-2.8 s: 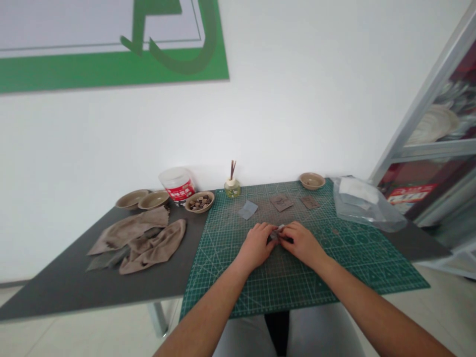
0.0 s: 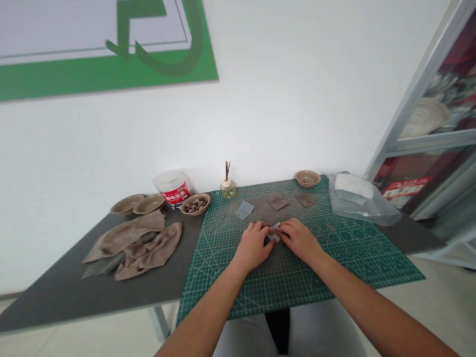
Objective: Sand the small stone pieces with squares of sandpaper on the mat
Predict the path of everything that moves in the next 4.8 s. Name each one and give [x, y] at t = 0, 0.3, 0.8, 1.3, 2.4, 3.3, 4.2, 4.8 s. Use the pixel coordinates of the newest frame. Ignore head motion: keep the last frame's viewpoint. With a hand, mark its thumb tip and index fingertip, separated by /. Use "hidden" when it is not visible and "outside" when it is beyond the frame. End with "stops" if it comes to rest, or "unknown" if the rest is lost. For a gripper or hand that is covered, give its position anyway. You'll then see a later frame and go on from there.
small gray sandpaper square: [274, 233] [274, 232] [273, 232] [277, 233] [289, 226] [278, 227] [273, 234] [275, 236]
small dark stone piece: [272, 231] [272, 230] [271, 231] [271, 231] [254, 228] [261, 230] [264, 230] [266, 232]
left hand: [274, 241]/[275, 234] [274, 241]/[275, 234] [274, 243]/[276, 232] [273, 242]/[272, 236] [256, 236]/[260, 229] [262, 236]/[261, 232] [265, 236]/[265, 231] [266, 238]/[265, 238]
right hand: [280, 234]/[279, 237] [280, 234]/[280, 237] [277, 239]/[273, 238] [280, 241]/[274, 225] [282, 229]/[283, 227] [273, 225]/[274, 228] [268, 230]/[269, 233] [269, 228]/[270, 234]

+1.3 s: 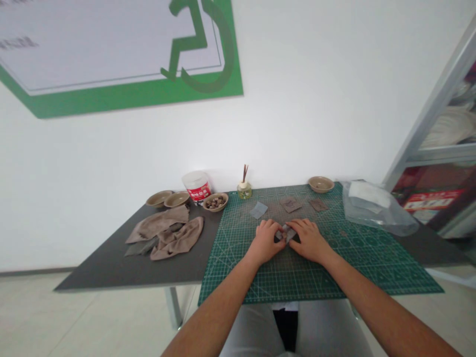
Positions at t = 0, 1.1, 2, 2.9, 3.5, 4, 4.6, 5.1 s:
small gray sandpaper square: [289, 233] [300, 227] [290, 227] [285, 233] stops
small dark stone piece: [283, 230] [268, 226] [274, 228] [276, 229] stops
left hand: [284, 240]/[283, 235] [269, 233]/[273, 228] [274, 234]/[274, 230] [277, 234]/[277, 230] [278, 236]/[277, 236] stops
right hand: [291, 241]/[286, 225] [294, 229]/[294, 227] [286, 225]/[286, 227] [281, 229]/[281, 232] stops

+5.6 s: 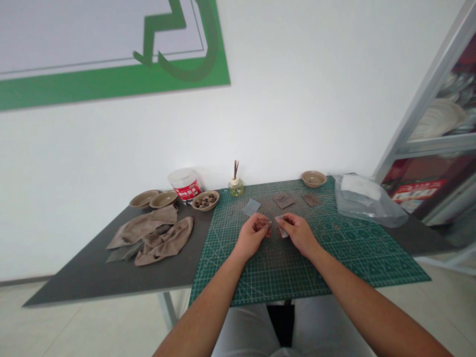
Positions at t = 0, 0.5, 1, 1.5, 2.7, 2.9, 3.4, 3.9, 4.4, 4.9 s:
left hand: [270, 227]/[269, 223] [272, 228]/[272, 228] [271, 233]/[270, 234] [270, 232]/[269, 233] [271, 233]/[270, 234] [270, 233]/[270, 234] [270, 233]/[271, 235] [271, 233]/[271, 235] [268, 225]/[269, 220] [271, 227]/[270, 223]

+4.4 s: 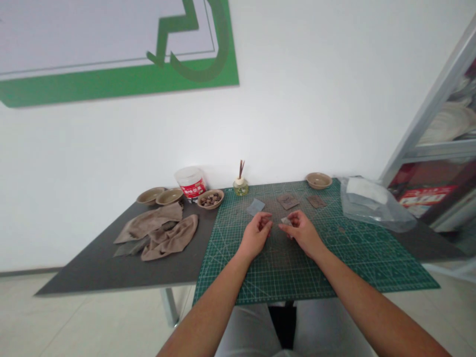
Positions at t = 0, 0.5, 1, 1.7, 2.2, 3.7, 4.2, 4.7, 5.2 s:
small gray sandpaper square: [287, 225] [287, 224] [288, 231] [289, 225] [279, 229] [271, 225] [272, 224] [276, 224] [276, 223]
left hand: [272, 225]/[273, 220] [275, 227]/[274, 223] [275, 228]/[274, 226] [268, 231]/[274, 227] [279, 232]/[278, 230] [270, 229]/[271, 229] [272, 227]/[271, 228] stops
right hand: [282, 225]/[287, 219] [282, 225]/[284, 219] [282, 225]/[283, 220] [284, 226]/[287, 214] [280, 234]/[278, 228] [280, 232]/[269, 222] stops

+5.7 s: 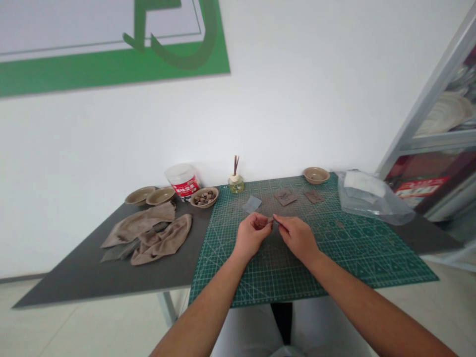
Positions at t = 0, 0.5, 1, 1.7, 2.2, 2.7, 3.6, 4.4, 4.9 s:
small gray sandpaper square: [276, 221] [285, 221] [276, 222] [286, 218] [272, 220] [273, 219] [273, 222] [275, 222] [289, 224]
small dark stone piece: [270, 220] [271, 220] [272, 222] [266, 220] [269, 221] [270, 220] [269, 220] [270, 219] [256, 214]
left hand: [272, 225]/[268, 225] [273, 225]/[272, 218] [272, 226]/[271, 228] [271, 223]/[266, 223] [273, 226]/[268, 230] [272, 224]/[267, 230] [272, 224]/[268, 225] [273, 223]/[269, 224] [261, 218]/[259, 213]
right hand: [281, 226]/[272, 217] [283, 222]/[276, 212] [281, 228]/[269, 218] [284, 220]/[278, 210] [279, 226]/[268, 216] [280, 226]/[271, 212] [280, 228]/[268, 216] [279, 228]/[270, 218] [285, 224]/[282, 221]

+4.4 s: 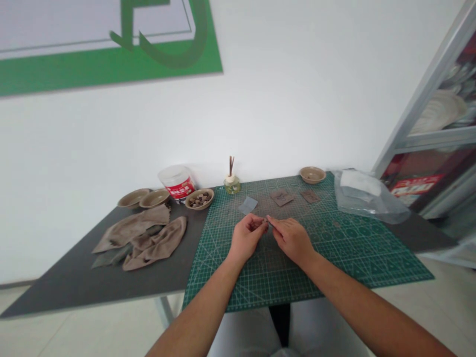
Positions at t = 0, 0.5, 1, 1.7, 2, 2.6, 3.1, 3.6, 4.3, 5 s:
small gray sandpaper square: [271, 223] [285, 225] [282, 227] [279, 225] [279, 224] [276, 238] [274, 238] [273, 241] [269, 240] [269, 242]
small dark stone piece: [266, 220] [251, 215] [254, 217] [255, 217] [256, 217] [267, 231] [269, 233] stops
left hand: [268, 225]/[265, 226] [257, 220]/[254, 215] [258, 220]/[256, 216] [258, 221]/[257, 217] [258, 221]/[258, 217] [269, 236]/[270, 232] [268, 238]/[273, 235] [266, 241]/[272, 237] [262, 240]/[272, 236] [262, 240]/[272, 236]
right hand: [274, 230]/[265, 219] [281, 226]/[277, 222] [279, 228]/[276, 225] [279, 228]/[276, 220] [279, 227]/[276, 222] [272, 232]/[272, 228] [277, 235]/[276, 235] [275, 239]/[277, 242] [274, 240]/[273, 242] [274, 244]/[274, 245]

